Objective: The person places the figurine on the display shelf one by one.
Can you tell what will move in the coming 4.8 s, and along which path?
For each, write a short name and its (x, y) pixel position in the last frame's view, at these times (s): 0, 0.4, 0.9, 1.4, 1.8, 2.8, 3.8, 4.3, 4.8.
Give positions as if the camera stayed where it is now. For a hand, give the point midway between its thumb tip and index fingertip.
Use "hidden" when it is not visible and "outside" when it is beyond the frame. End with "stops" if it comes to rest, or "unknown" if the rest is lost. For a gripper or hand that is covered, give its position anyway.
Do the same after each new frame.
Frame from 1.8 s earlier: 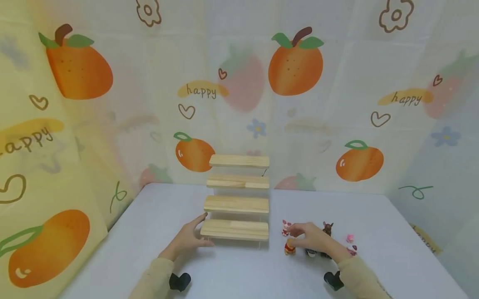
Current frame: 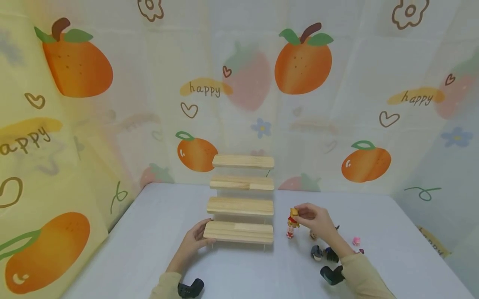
Winnie the Pooh figurine: (293, 218) (292, 208) (281, 190) (266, 175) (251, 162) (228, 156) (224, 155) stops
right hand: (288, 213) (288, 202) (279, 187) (264, 173) (249, 159) (225, 153) (220, 152) (233, 145) (256, 155)

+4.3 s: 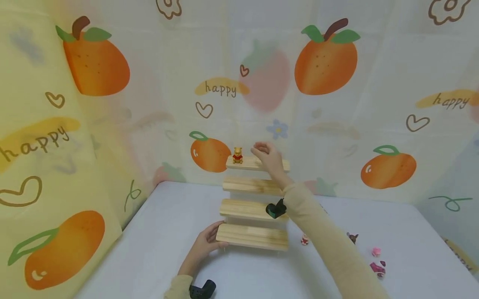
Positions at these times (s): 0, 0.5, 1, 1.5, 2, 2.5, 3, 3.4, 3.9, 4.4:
right hand: (248, 146) (273, 157) (303, 182) (317, 200) (327, 216) (332, 226) (334, 243) (329, 251) (325, 255) (325, 261)

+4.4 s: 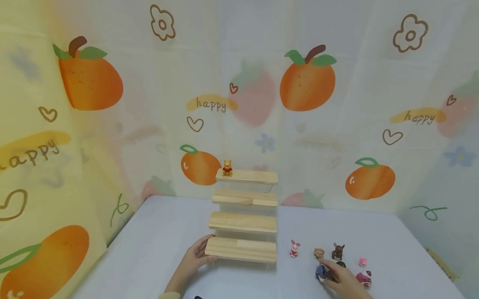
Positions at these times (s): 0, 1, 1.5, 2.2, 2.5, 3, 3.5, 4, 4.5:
blue shark figurine: (322, 272) (320, 273) (314, 268) (311, 250) (309, 240) (303, 225) (298, 215) (290, 208) (271, 195)
right hand: (314, 270) (312, 270) (308, 268) (306, 248) (305, 237) (300, 223) (296, 214) (286, 204) (267, 192)

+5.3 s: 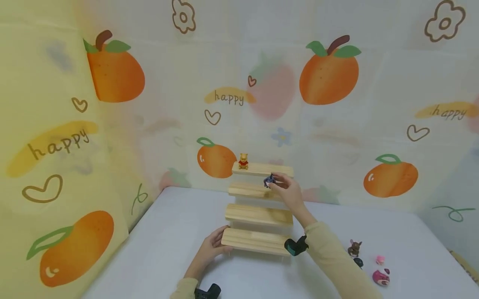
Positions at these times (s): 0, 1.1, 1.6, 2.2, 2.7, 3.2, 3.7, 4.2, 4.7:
blue shark figurine: (269, 180) (259, 165) stops
right hand: (264, 177) (255, 162) (255, 161) (256, 161) (262, 166) (285, 179) (316, 197) (343, 220) (347, 249)

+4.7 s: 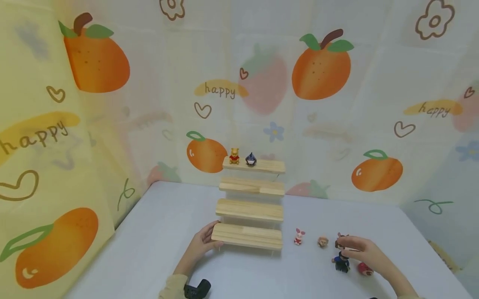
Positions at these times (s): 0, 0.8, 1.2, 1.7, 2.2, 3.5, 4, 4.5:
police figurine with black cap: (341, 262) (342, 260) (341, 258) (335, 242) (319, 217) (296, 184) (284, 170) (271, 162)
right hand: (334, 242) (337, 253) (335, 250) (331, 235) (319, 209) (293, 177) (280, 164) (268, 156)

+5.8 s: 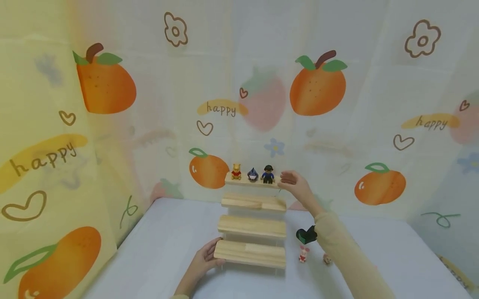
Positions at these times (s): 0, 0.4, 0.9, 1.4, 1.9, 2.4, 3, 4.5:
magenta bear figurine: (375, 286) (375, 286) (375, 286) (375, 286) (375, 286) (375, 286) (375, 286) (329, 239)
right hand: (276, 178) (281, 183) (313, 198) (353, 226) (372, 255) (370, 265) (368, 275) (325, 231)

